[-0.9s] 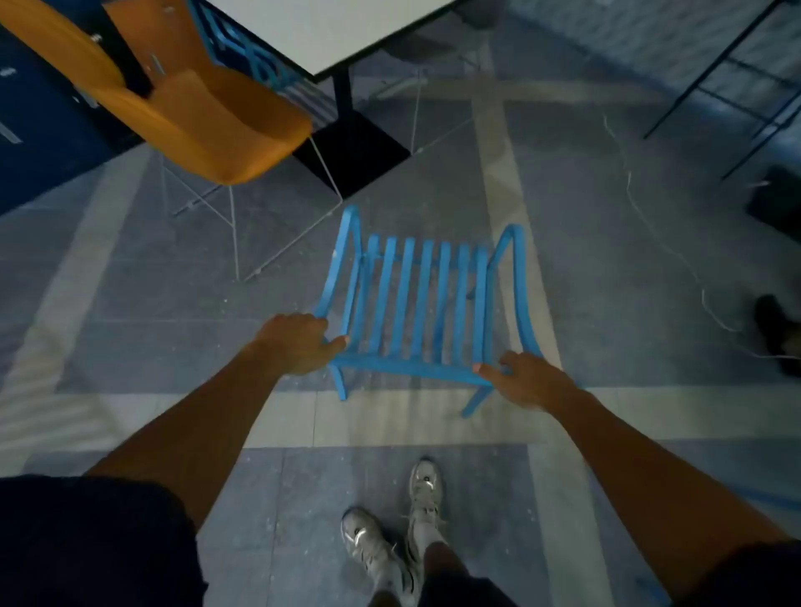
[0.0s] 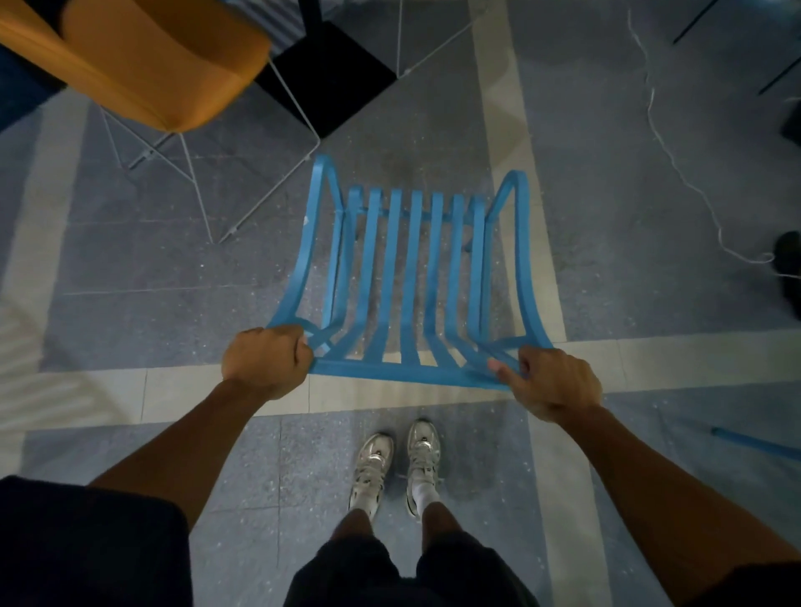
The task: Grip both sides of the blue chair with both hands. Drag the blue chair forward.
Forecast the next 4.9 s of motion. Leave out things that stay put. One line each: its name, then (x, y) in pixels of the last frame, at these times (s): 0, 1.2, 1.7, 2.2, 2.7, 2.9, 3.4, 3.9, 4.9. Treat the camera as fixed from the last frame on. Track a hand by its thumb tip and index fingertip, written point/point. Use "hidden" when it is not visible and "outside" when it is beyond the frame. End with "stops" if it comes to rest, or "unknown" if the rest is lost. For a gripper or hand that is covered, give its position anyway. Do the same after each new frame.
blue slatted chair: (413, 282) (514, 233) (573, 177) (591, 126) (624, 76) (641, 66) (691, 57) (690, 60) (640, 14)
left hand: (304, 341)/(292, 351) (415, 300)/(409, 311) (486, 244)/(483, 257) (518, 200)/(513, 210) (585, 153)/(575, 169) (606, 147)/(604, 158) (682, 145)/(681, 161) (677, 153)/(685, 163) (624, 106)/(639, 108)
right hand: (486, 367)/(525, 378) (624, 288)/(629, 302) (679, 218)/(676, 235) (696, 156)/(694, 174) (723, 92)/(728, 104) (739, 72)/(744, 84) (781, 49)/(783, 59) (784, 46)/(791, 56) (723, 6)/(741, 7)

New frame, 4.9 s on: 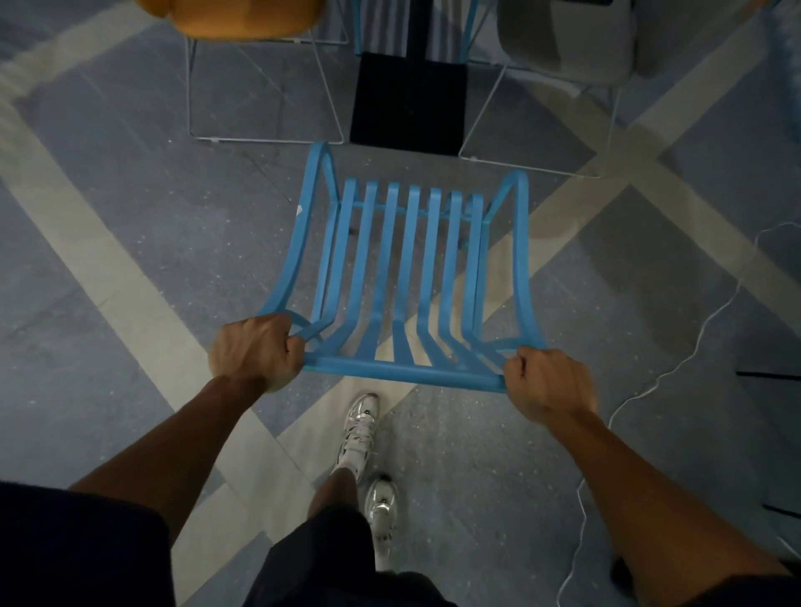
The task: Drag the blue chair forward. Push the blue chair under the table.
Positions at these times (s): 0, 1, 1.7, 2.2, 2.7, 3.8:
blue slatted chair: (405, 275) (413, 126) (412, 67) (407, 70) (406, 77) (405, 67)
left hand: (293, 336)/(281, 349) (319, 174)/(311, 189) (318, 111)/(311, 119) (319, 109)/(310, 118) (322, 121)/(311, 127) (317, 105)/(310, 117)
right hand: (516, 359)/(530, 380) (518, 198)/(527, 216) (507, 127)/(518, 145) (504, 120)/(513, 149) (490, 123)/(514, 162) (507, 127)/(518, 143)

